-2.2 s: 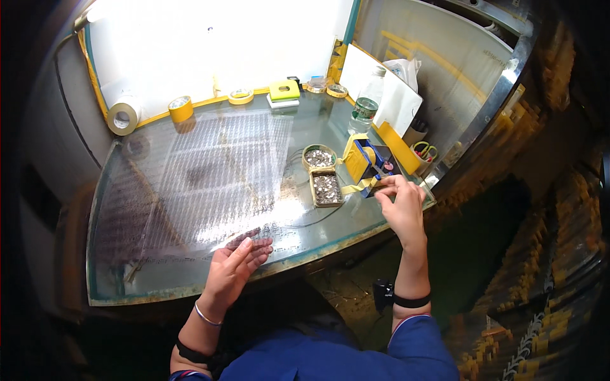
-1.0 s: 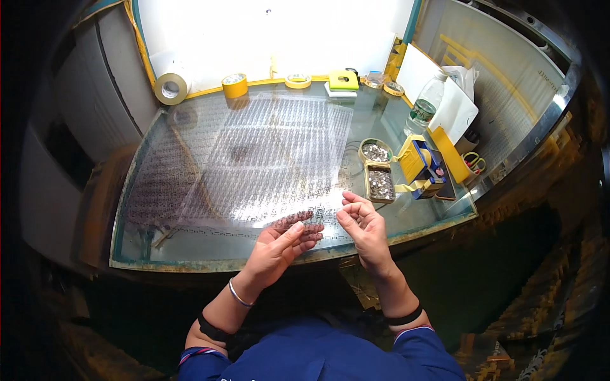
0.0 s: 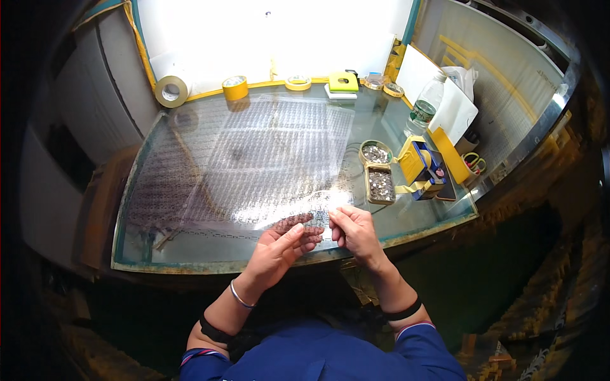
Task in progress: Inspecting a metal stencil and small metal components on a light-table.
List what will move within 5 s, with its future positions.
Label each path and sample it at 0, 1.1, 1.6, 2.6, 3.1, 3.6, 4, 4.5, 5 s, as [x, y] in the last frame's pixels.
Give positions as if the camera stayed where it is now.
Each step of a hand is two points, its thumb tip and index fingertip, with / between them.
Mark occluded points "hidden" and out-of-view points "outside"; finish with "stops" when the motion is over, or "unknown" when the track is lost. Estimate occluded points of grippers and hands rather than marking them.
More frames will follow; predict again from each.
transparent film sheet with dense striped print: [274, 162] [283, 158] [286, 160] [266, 163] [268, 163] [268, 162] [270, 163] [270, 160] [235, 164]
left hand: [298, 226]/[312, 219] [296, 227]/[306, 219] [295, 225]/[305, 221] [299, 225]/[313, 224] [298, 224]/[312, 220] [297, 225]/[311, 219] [299, 223]/[314, 218] [295, 224]/[304, 218] [183, 213]/[178, 207]
right hand: [334, 211]/[329, 225] [438, 174]/[441, 172] [413, 201]/[417, 195] [326, 239]/[330, 232] [345, 230]/[342, 237] [318, 232]/[321, 253] [337, 208]/[331, 222] [336, 211]/[330, 232] [333, 219]/[324, 236]

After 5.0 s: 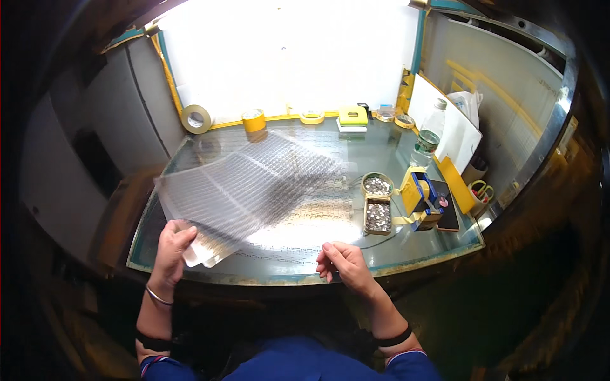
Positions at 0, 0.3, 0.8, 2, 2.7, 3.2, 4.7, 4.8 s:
transparent film sheet with dense striped print: [243, 190] [220, 195] [121, 194] hidden hidden hidden hidden hidden
large transparent film sheets with speckled print: [295, 224] [295, 224] [295, 224] [295, 224] [255, 204] [258, 207] [241, 214] [239, 211]
left hand: [194, 227]/[191, 222] [164, 239]/[165, 234] [99, 256]/[97, 247] [154, 273]/[152, 272] [294, 290]/[291, 242] [230, 232]/[237, 221] [280, 296]/[280, 286] [281, 299]/[282, 288]
right hand: [327, 245]/[318, 260] [324, 248]/[318, 262] [355, 241]/[348, 251] [350, 246]/[349, 246] [354, 242]/[356, 242] [361, 236]/[362, 235] [330, 239]/[316, 236] [326, 242]/[316, 236]

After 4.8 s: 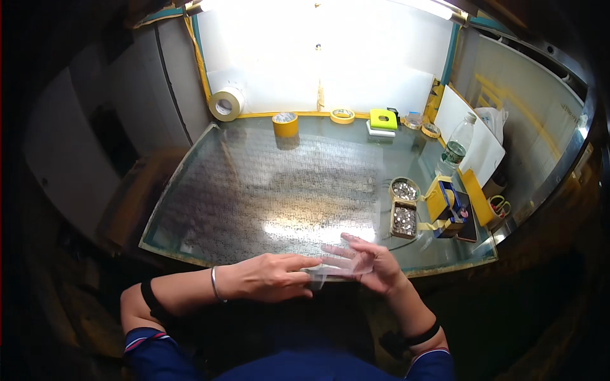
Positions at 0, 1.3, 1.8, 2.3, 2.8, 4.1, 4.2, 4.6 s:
large transparent film sheets with speckled print: [281, 200] [294, 209] [275, 207] [277, 204] [280, 209] [271, 214] stops
left hand: [306, 293]/[309, 282] [288, 223]/[296, 188] [281, 282]/[289, 271] [259, 320]/[253, 311] [188, 251]/[196, 247] [202, 274]/[176, 237] stops
right hand: [355, 240]/[342, 233] [369, 254]/[368, 233] [323, 265]/[324, 247] [336, 251]/[346, 232] [380, 246]/[383, 229] [387, 245]/[396, 225] stops

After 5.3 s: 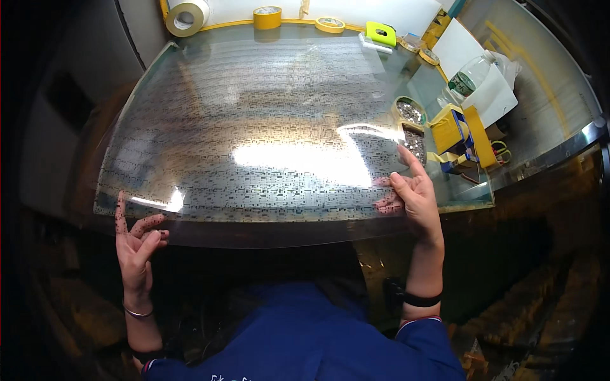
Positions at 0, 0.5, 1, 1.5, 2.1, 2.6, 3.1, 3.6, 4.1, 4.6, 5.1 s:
large transparent film sheets with speckled print: [262, 133] [233, 139] [244, 129] [230, 127] [232, 91] [215, 91] [205, 87] [260, 100] [239, 143] [238, 144] [230, 130]
left hand: [154, 233]/[125, 194] [160, 233]/[129, 194] [171, 270]/[168, 269] [189, 54]/outside outside unknown
right hand: [395, 175]/[399, 149] [398, 173]/[408, 144] [397, 175]/[405, 147] [391, 180]/[383, 163] [384, 181]/[379, 162] stops

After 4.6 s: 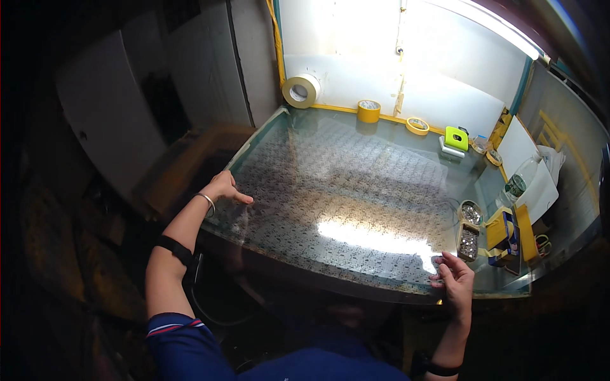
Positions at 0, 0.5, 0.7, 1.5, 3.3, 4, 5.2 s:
large transparent film sheets with speckled print: [338, 219] [338, 207] [346, 205] [358, 218] [328, 209] [362, 193] [370, 194]
left hand: [251, 202]/[231, 184] [201, 189]/[200, 193] [186, 212]/[188, 216] [365, 274]/[365, 270] [219, 201]/[228, 194] [398, 258]/[403, 255] [406, 255]/[409, 252]
right hand: [443, 265]/[442, 252] [442, 266]/[442, 253] [440, 264]/[442, 249] [444, 262]/[452, 245] [446, 272]/[457, 250] [469, 247]/[472, 243] [469, 245]/[471, 240]

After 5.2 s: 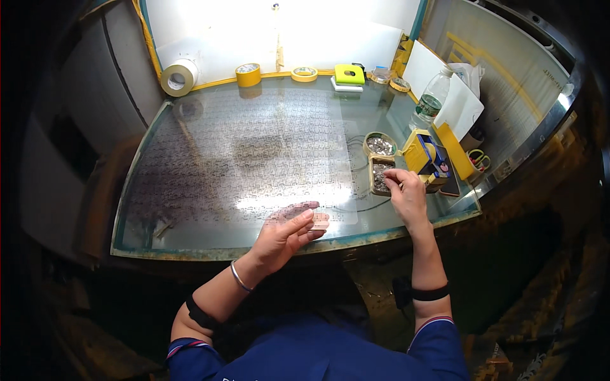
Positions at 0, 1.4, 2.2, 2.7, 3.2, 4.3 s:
large transparent film sheets with speckled print: [248, 160] [244, 160] [253, 151] stops
right hand: [389, 179]/[388, 174] [340, 223]/[335, 216] [385, 181]/[387, 176] [382, 180]/[384, 177] [388, 180]/[389, 175] [390, 175]/[391, 171]

